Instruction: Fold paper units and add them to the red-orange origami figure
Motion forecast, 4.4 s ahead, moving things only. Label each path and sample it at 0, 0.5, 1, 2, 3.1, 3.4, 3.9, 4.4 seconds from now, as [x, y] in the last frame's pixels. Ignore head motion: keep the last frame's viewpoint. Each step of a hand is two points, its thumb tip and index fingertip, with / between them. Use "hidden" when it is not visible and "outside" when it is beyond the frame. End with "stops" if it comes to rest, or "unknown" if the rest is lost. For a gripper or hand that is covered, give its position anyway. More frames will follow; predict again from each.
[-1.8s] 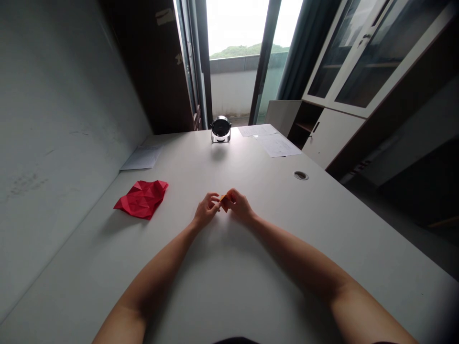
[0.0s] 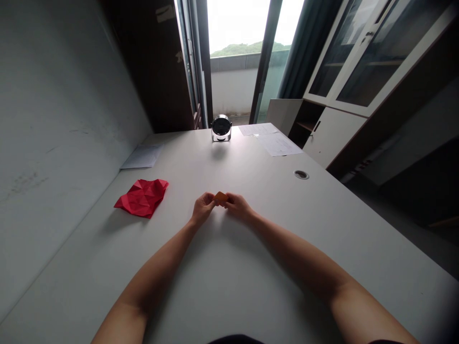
left hand: [219, 199]/[216, 199] [218, 198]/[219, 198] [219, 200]/[219, 202] [214, 201]/[215, 201] [210, 195]/[211, 197] [204, 191]/[205, 194] stops

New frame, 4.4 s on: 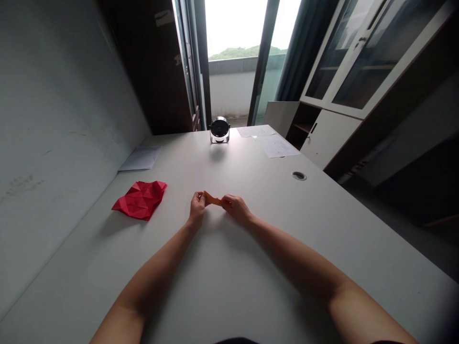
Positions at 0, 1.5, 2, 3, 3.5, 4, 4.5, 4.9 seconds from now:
left hand: [205, 193]/[205, 195] [214, 203]/[216, 202] [210, 202]/[212, 202] [215, 204]/[215, 207] [209, 198]/[212, 210] [214, 203]/[216, 204] [215, 205]/[217, 206] [213, 201]/[214, 199]

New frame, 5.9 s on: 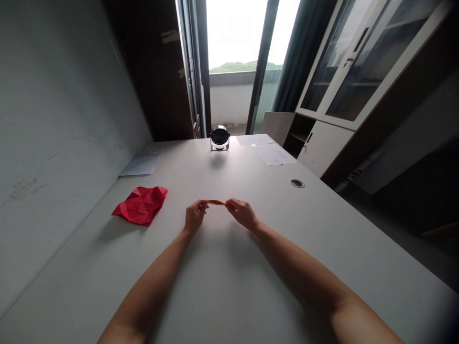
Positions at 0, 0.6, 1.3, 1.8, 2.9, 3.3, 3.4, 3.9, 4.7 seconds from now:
orange origami figure: [216, 203] [217, 203] [246, 187] [276, 181] stops
creased red paper sheet: [141, 204] [141, 204] [141, 204] [141, 204] [141, 204] [141, 204] [141, 204] [139, 202] [161, 188]
left hand: [207, 203]/[210, 204] [206, 203]/[209, 203] [206, 205]/[209, 203] [210, 208]/[213, 208] [210, 210]/[214, 210] [205, 206]/[209, 206] [194, 200]/[197, 199] [155, 207]/[150, 200] [169, 199]/[174, 190]
right hand: [228, 206]/[226, 207] [228, 206]/[227, 208] [253, 192]/[252, 194] [280, 186]/[281, 188] [283, 187]/[284, 187] [283, 186]/[284, 186] [286, 185]/[287, 185] [257, 183]/[255, 183] [232, 201]/[230, 203]

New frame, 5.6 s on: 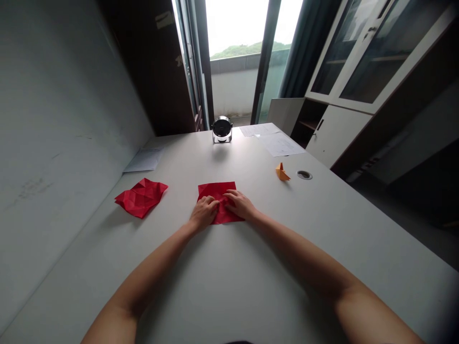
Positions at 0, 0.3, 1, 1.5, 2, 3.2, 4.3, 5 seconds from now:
left hand: [218, 209]/[221, 202] [215, 210]/[212, 193] [208, 202]/[202, 192] [202, 201]/[203, 193] [208, 205]/[205, 190] [197, 195]/[197, 195] [212, 205]/[216, 201] [215, 210]/[213, 197]

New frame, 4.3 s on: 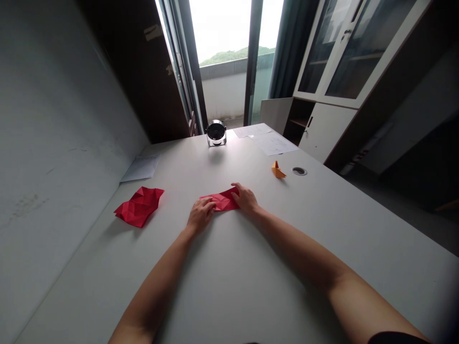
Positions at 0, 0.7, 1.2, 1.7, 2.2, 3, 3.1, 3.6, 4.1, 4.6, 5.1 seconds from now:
left hand: [213, 209]/[216, 204] [217, 213]/[213, 200] [219, 212]/[213, 198] [218, 214]/[213, 200] [214, 210]/[216, 205] [214, 210]/[218, 203] [214, 210]/[219, 202] [213, 210]/[209, 198] [205, 206]/[197, 197] [204, 207]/[206, 199] [213, 210]/[218, 207]
right hand: [234, 193]/[231, 185] [221, 208]/[220, 195] [219, 210]/[216, 197] [228, 198]/[227, 189] [228, 200]/[227, 197] [221, 207]/[220, 200] [221, 207]/[218, 198] [222, 207]/[223, 196] [228, 199]/[228, 190] [230, 197]/[226, 187] [231, 195]/[229, 187]

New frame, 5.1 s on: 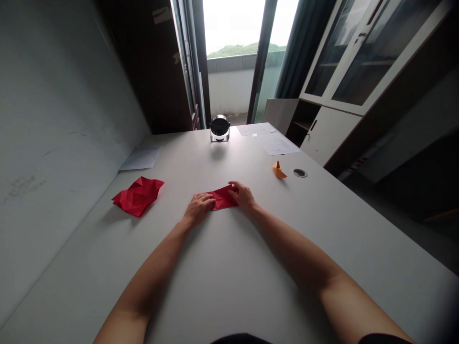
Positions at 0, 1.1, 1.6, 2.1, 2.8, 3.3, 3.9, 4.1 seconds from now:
creased red paper sheet: [219, 198] [217, 201] [217, 203] [218, 203] [217, 203] [216, 202] [214, 201] [209, 198]
right hand: [231, 191]/[229, 183] [223, 198]/[222, 201] [224, 198]/[219, 194] [223, 201]/[217, 194] [223, 200]/[218, 197] [223, 201]/[220, 203] [226, 204]/[224, 207] [227, 203]/[223, 206]

